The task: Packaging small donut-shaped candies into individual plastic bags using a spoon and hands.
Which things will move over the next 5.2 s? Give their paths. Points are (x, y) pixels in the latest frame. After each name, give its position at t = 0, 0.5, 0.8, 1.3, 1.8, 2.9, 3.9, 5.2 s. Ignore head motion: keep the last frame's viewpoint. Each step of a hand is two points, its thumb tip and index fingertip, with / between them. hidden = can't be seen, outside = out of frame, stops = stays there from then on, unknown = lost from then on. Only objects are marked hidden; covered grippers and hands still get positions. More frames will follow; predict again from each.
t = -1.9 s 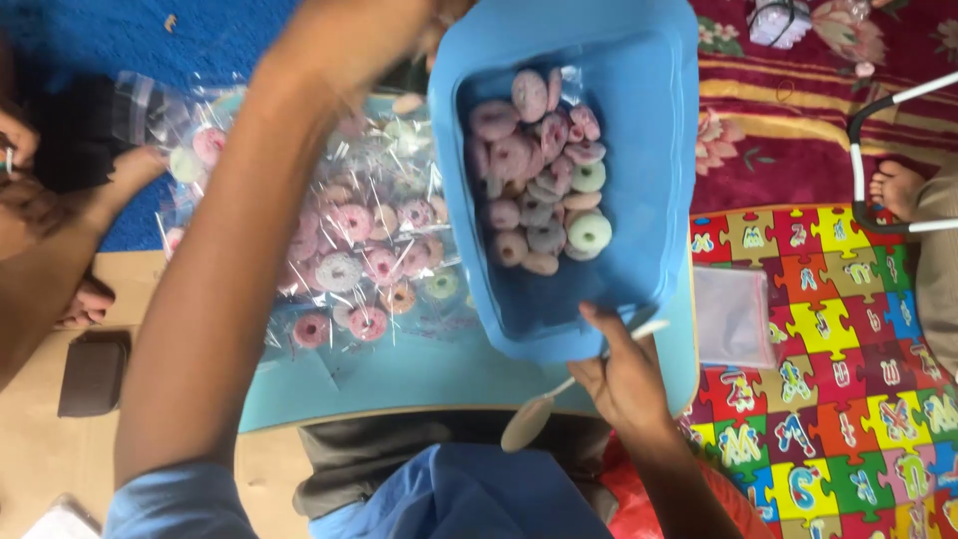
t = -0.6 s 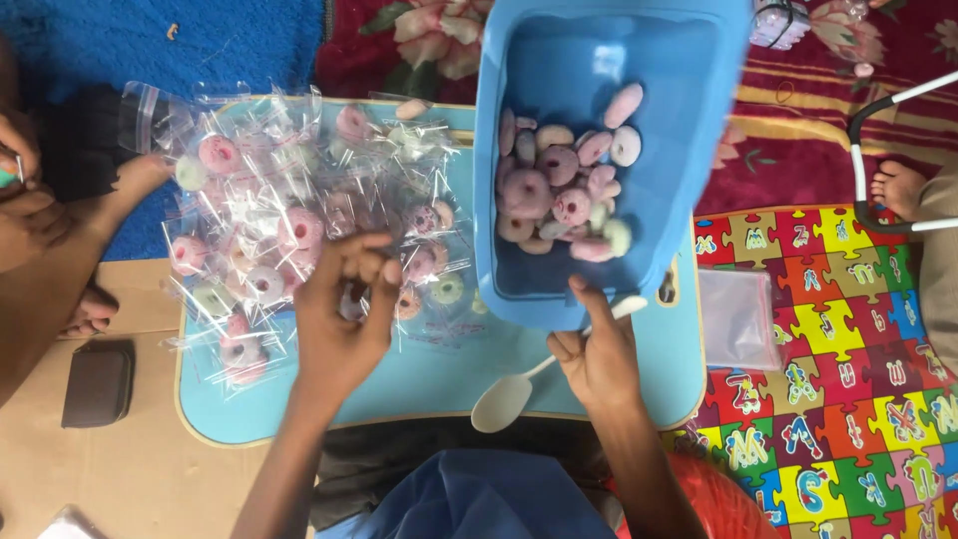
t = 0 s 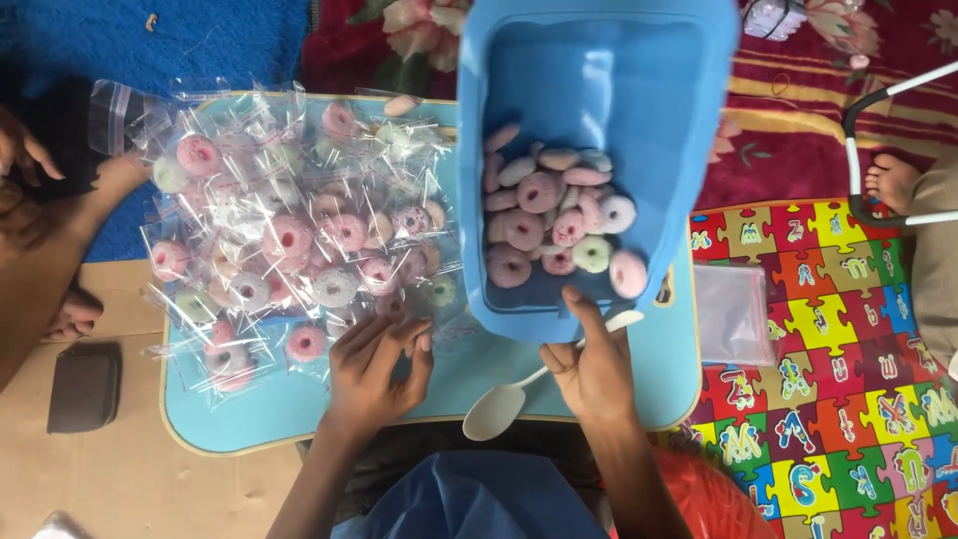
blue plastic tub of candies: (590, 162) (583, 168) (556, 186) (595, 203) (594, 203) (550, 199) (538, 214) (564, 191)
white plastic spoon: (539, 374) (552, 366) (580, 376) (660, 391) (659, 384) (619, 383) (623, 382) (614, 373)
right hand: (568, 291)/(572, 330) (579, 289)/(586, 328) (596, 289)/(631, 324) (659, 308)/(701, 334) (665, 310)/(693, 339) (629, 306)/(650, 315) (624, 305)/(643, 320) (630, 293)/(634, 336)

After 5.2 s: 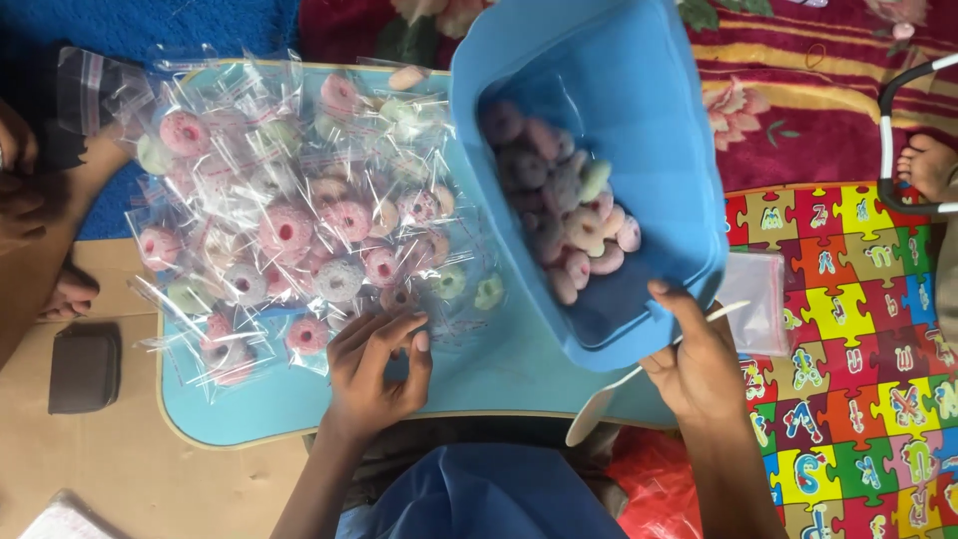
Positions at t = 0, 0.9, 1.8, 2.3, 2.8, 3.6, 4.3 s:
blue plastic tub of candies: (587, 177) (557, 242) (559, 251) (563, 277) (545, 281) (555, 271) (562, 262)
white plastic spoon: (635, 374) (700, 368) (802, 279) (816, 311) (781, 323) (739, 356) (751, 353)
left hand: (419, 330)/(432, 312) (382, 343)/(376, 316) (386, 210)/(379, 248) (370, 221)/(387, 223) (343, 230)/(338, 280) (371, 199)/(368, 260) (391, 231)/(380, 259)
right hand: (655, 290)/(658, 336) (676, 299)/(695, 312) (732, 214)/(718, 244) (738, 245)/(709, 216) (709, 268)/(700, 248) (729, 251)/(704, 235) (729, 271)/(748, 274)

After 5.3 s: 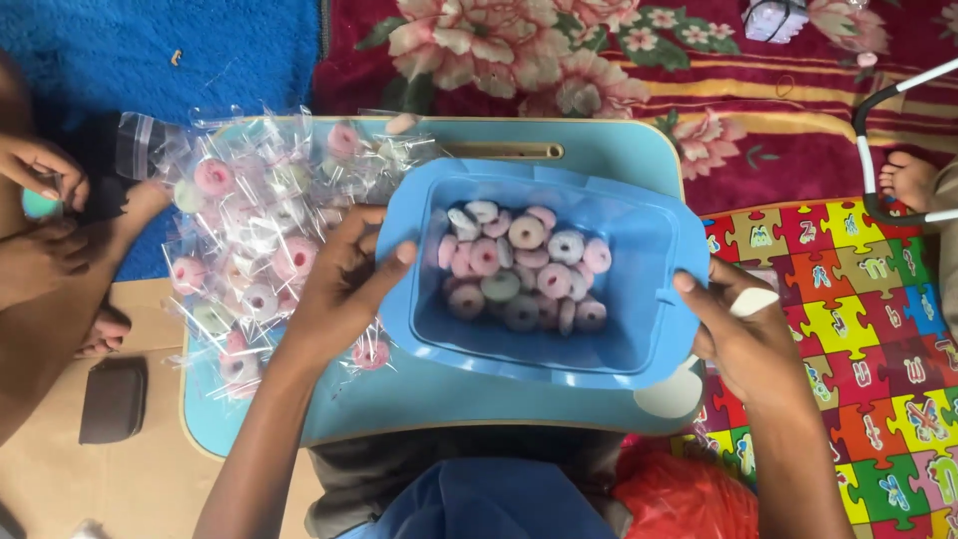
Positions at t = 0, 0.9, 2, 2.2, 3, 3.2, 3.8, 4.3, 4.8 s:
blue plastic tub of candies: (542, 273) (547, 224) (601, 190) (603, 191) (597, 185) (595, 186) (592, 189) (591, 190) (586, 200)
white plastic spoon: (700, 353) hidden (704, 191) (698, 193) (596, 247) (635, 265) (578, 225) (690, 211) (699, 244)
left hand: (412, 248)/(416, 231) (445, 247)/(432, 210) (520, 146)/(528, 83) (500, 162)/(504, 102) (496, 162)/(500, 91) (494, 157)/(501, 87) (493, 162)/(503, 76) (503, 155)/(498, 77) (498, 155)/(500, 89)

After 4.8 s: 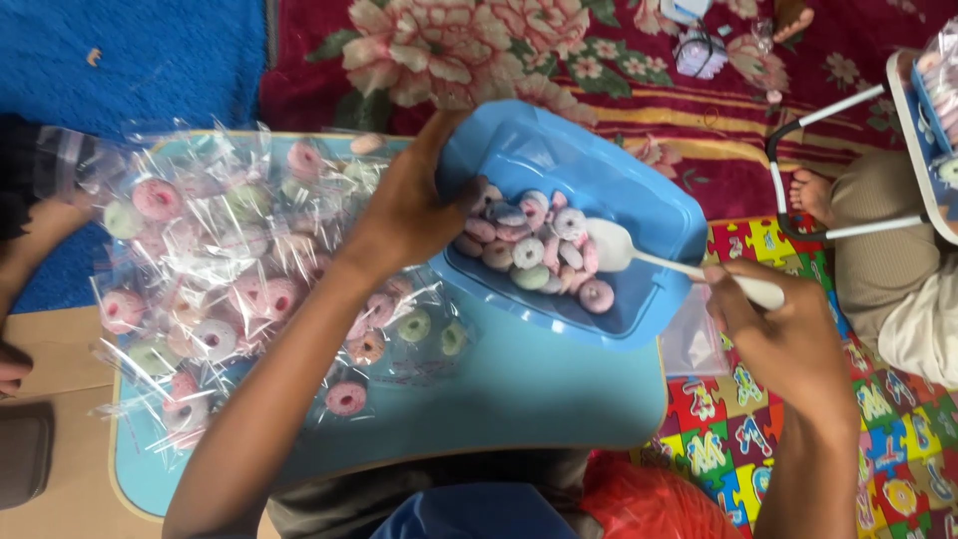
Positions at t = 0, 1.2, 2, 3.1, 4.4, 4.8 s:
blue plastic tub of candies: (569, 225) (555, 229) (568, 245) (584, 242) (544, 237) (555, 235)
white plastic spoon: (671, 265) (666, 231) (614, 268) (630, 266) (555, 227) (627, 262)
right hand: (710, 268)/(713, 316) (715, 235)/(760, 212) (643, 270)/(631, 292) (669, 280)/(636, 300) (633, 232)/(601, 222) (702, 274)/(665, 253)

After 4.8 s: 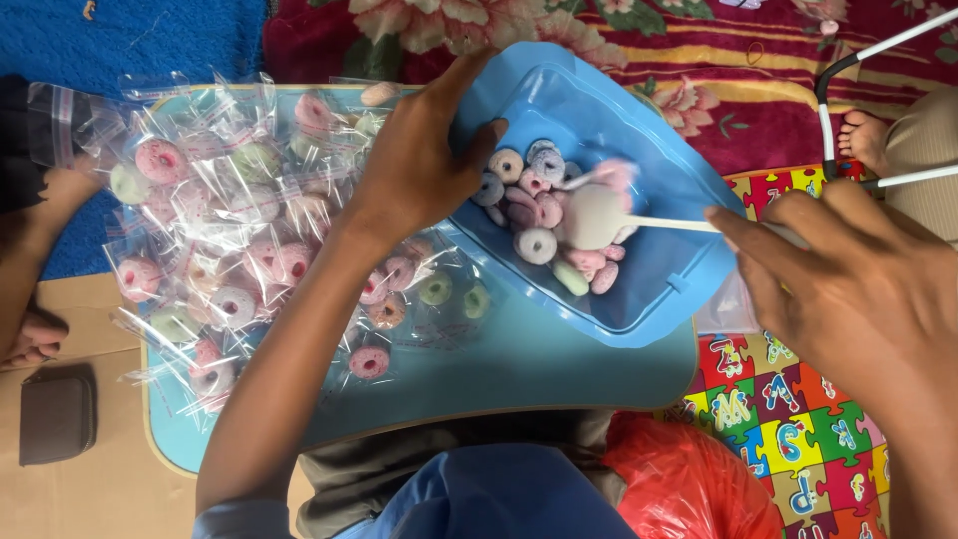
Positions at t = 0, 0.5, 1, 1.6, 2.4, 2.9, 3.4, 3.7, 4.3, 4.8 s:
blue plastic tub of candies: (590, 195) (585, 200) (599, 178) stops
white plastic spoon: (666, 223) (695, 205) (665, 238) (648, 234) (658, 269) stops
small clear plastic bag: (445, 332) (445, 332) (445, 332) (445, 332) (445, 332) (442, 336) (472, 323) (492, 354) (490, 238) (468, 214)
bagged green ring candy: (434, 287) (434, 287) (434, 287) (396, 288) (312, 290) (276, 254) (261, 248) stops
left hand: (500, 126)/(497, 49) (570, 83)/(587, 30) (508, 173)/(494, 158) (448, 301)/(445, 283) (274, 306)/(302, 266) (195, 221)/(203, 180) (292, 331)/(299, 314) (468, 394)/(454, 302) (491, 215)/(501, 217) (469, 211)/(474, 258)
right hand: (752, 235)/(711, 213) (757, 234)/(767, 224) (720, 252)/(702, 245) (676, 256)/(693, 216) (476, 382)/(482, 371) (454, 349)/(441, 329) (488, 345)/(492, 344) (499, 376)/(498, 363) (506, 248)/(512, 232) (475, 203)/(468, 225)

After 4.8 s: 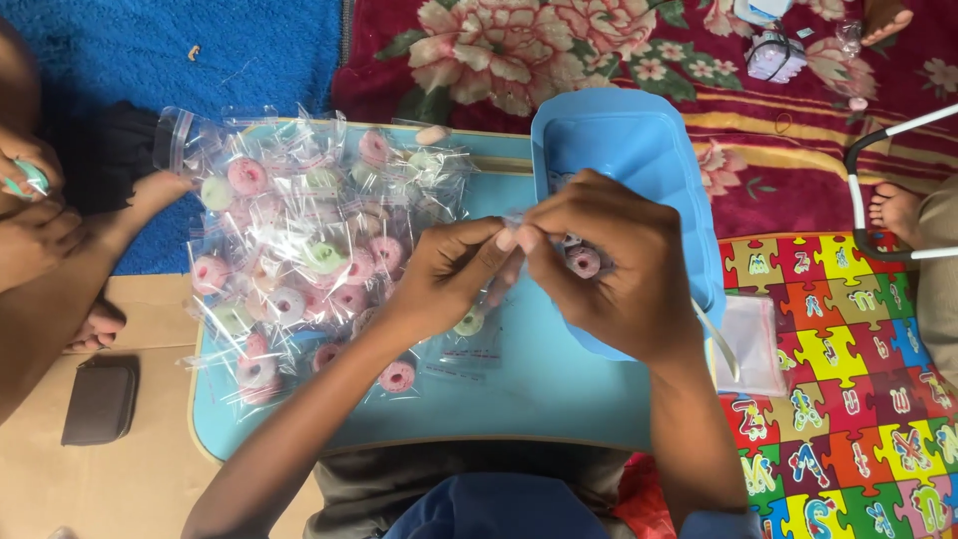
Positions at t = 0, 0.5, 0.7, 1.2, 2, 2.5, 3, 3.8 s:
small clear plastic bag: (510, 240) (514, 175) (503, 202) (488, 194) (472, 214) (478, 209) (474, 217) (511, 210)
left hand: (512, 236)/(512, 280) (463, 256)/(480, 173) (481, 221)/(501, 198) (474, 223)/(489, 184) (504, 242)/(507, 199) (489, 229)/(493, 187) (498, 241)/(501, 193) (489, 228)/(518, 195)
right hand: (523, 225)/(513, 245) (518, 163)/(527, 187) (519, 169)/(536, 209) (501, 222)/(485, 203) (523, 195)/(477, 223) (537, 185)/(486, 219) (534, 190)/(480, 235) (505, 230)/(490, 260)

